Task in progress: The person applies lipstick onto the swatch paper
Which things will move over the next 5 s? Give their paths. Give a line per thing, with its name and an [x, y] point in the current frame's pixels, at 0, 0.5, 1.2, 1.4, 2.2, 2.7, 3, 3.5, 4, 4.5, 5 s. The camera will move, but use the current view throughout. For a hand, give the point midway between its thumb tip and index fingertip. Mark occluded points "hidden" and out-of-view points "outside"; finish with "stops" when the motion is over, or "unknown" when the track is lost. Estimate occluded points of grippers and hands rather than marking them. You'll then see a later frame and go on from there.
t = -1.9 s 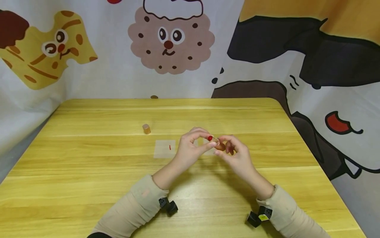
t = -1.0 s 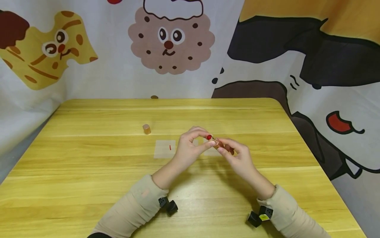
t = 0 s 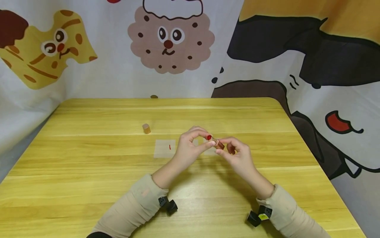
left hand: [215, 142] [215, 143] [216, 142] [215, 141] [214, 139] [203, 126] [191, 118] [166, 114] [151, 114] [145, 117] [146, 122]
right hand: [219, 148] [219, 149] [218, 146] [219, 144] [220, 144] [222, 142] [222, 141] [222, 142] stops

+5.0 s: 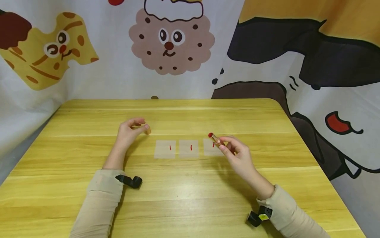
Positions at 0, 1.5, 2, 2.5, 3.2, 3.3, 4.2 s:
rose-gold lipstick cap: [147, 130] [147, 130] [147, 129] [151, 124] [158, 119] [159, 118] [171, 121]
left hand: [147, 123] [148, 127] [148, 124] [152, 121] [157, 116] [158, 116] [170, 119]

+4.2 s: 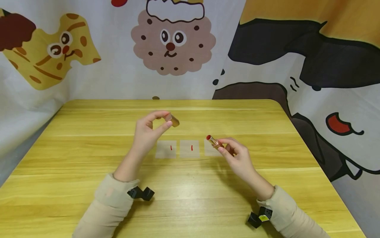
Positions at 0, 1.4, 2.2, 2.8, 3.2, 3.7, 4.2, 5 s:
red lipstick in rose-gold tube: [217, 144] [215, 146] [213, 148] [212, 150] [212, 150] [213, 151] [213, 150] [219, 144]
rose-gold lipstick cap: [172, 120] [193, 135] [199, 139] [201, 142] [202, 143] [205, 145] [206, 146] [216, 137]
left hand: [171, 119] [192, 133] [198, 137] [200, 139] [201, 141] [204, 145] [204, 144] [216, 135]
right hand: [219, 146] [217, 148] [216, 150] [215, 151] [214, 151] [213, 152] [214, 152] [221, 145]

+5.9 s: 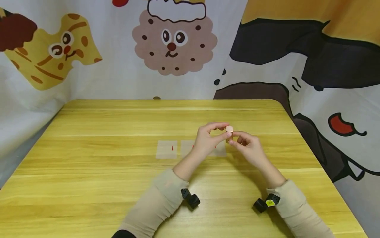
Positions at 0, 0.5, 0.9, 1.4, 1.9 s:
red lipstick in rose-gold tube: [229, 139] [232, 142] [233, 144] [232, 147] [233, 148]
rose-gold lipstick cap: [229, 132] [233, 134] [234, 138] stops
left hand: [231, 129] [235, 131] [236, 136] [237, 138] [238, 139]
right hand: [231, 140] [234, 141] [234, 145] [234, 148] [233, 148]

